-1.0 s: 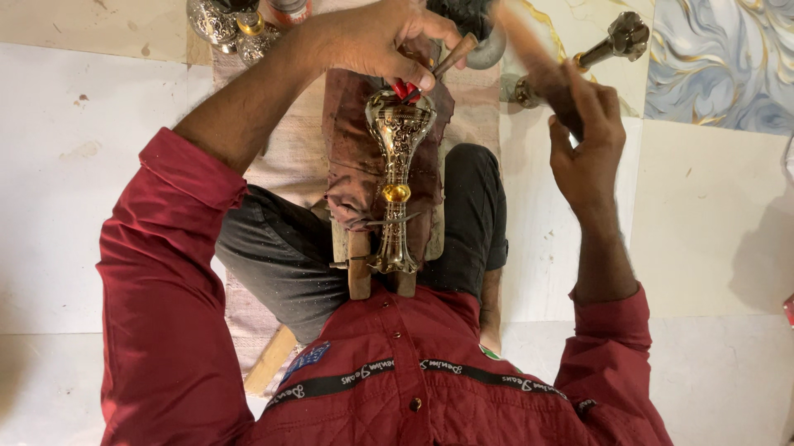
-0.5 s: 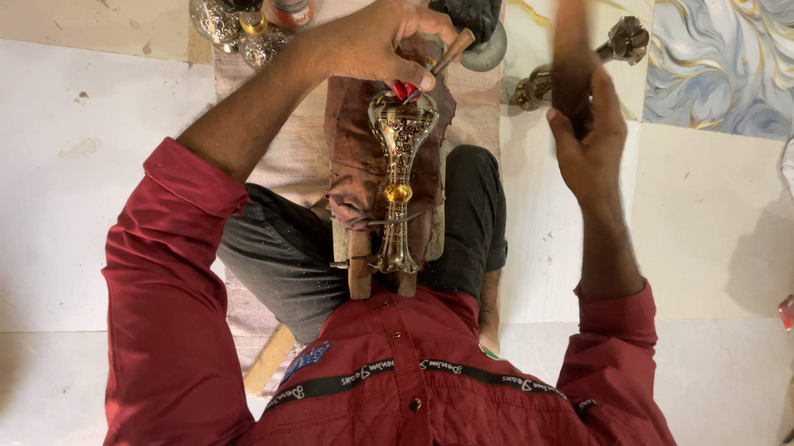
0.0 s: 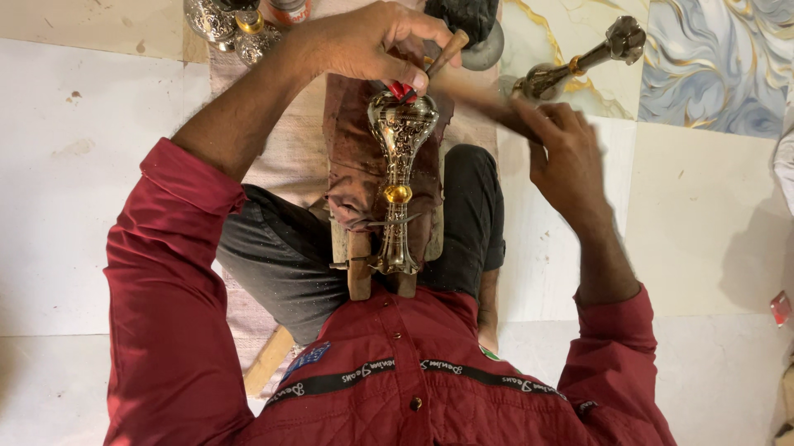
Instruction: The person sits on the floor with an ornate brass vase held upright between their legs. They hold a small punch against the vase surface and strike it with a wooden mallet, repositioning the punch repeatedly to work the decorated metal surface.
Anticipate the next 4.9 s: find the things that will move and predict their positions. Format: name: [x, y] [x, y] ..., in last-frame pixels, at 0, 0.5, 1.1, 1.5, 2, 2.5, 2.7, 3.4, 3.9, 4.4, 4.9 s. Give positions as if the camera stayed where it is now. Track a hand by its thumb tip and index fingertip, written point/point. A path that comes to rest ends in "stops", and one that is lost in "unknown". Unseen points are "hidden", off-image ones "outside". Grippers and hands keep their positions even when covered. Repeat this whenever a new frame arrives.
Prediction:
flat wooden mallet: [489, 104] [510, 58] [582, 57] [479, 115] [489, 112] [517, 67] [538, 52] [543, 47] [567, 65] [557, 63] [524, 57]
small metal punch: [444, 57] [442, 58] [439, 54] [428, 35] [449, 45] [452, 43] [454, 41] [457, 43] [460, 48] stops
left hand: [425, 89]/[457, 64] [424, 87]/[456, 62] [424, 84]/[450, 56] [427, 65]/[442, 15] [438, 78]/[449, 39] [445, 75]/[461, 27] [444, 73]/[457, 25] [447, 71]/[464, 29] [447, 77]/[466, 36] stops
right hand: [535, 141]/[516, 99] [559, 108]/[555, 63] [558, 99]/[606, 37] [507, 159]/[504, 116] [510, 153]/[512, 108] [542, 112]/[544, 64] [548, 95]/[559, 44] [554, 90]/[565, 43] [547, 91]/[570, 42] [540, 91]/[558, 45] [539, 98]/[551, 55]

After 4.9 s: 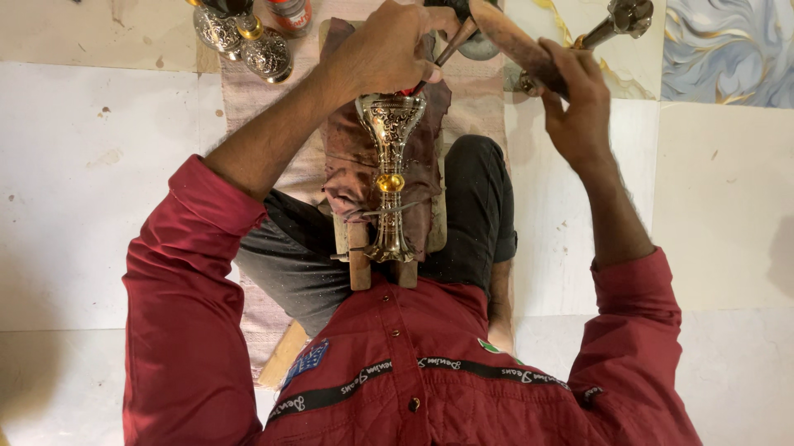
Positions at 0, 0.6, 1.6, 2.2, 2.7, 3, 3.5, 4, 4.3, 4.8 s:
flat wooden mallet: [520, 47] [543, 55] [539, 27] [520, 30] [556, 45] [514, 40] [482, 85] [542, 27] [552, 32] [515, 29]
small metal punch: [453, 45] [454, 46] [441, 36] [445, 39] [447, 40] [447, 41] [434, 34] [433, 35] [437, 35] [440, 37]
left hand: [443, 76]/[458, 30] [440, 73]/[454, 36] [432, 66]/[441, 17] [434, 71]/[444, 34] [436, 71]/[446, 38] [435, 72]/[445, 39] [425, 67]/[432, 28] [426, 65]/[434, 28] [427, 69]/[437, 29] [426, 69]/[441, 26]
right hand: [540, 88]/[547, 43] [534, 99]/[545, 55] [552, 66]/[557, 16] [557, 73]/[554, 20] [536, 73]/[561, 22] [544, 82]/[546, 38] [522, 119]/[508, 77] [555, 68]/[562, 13] [540, 66]/[557, 19] [556, 68]/[555, 19]

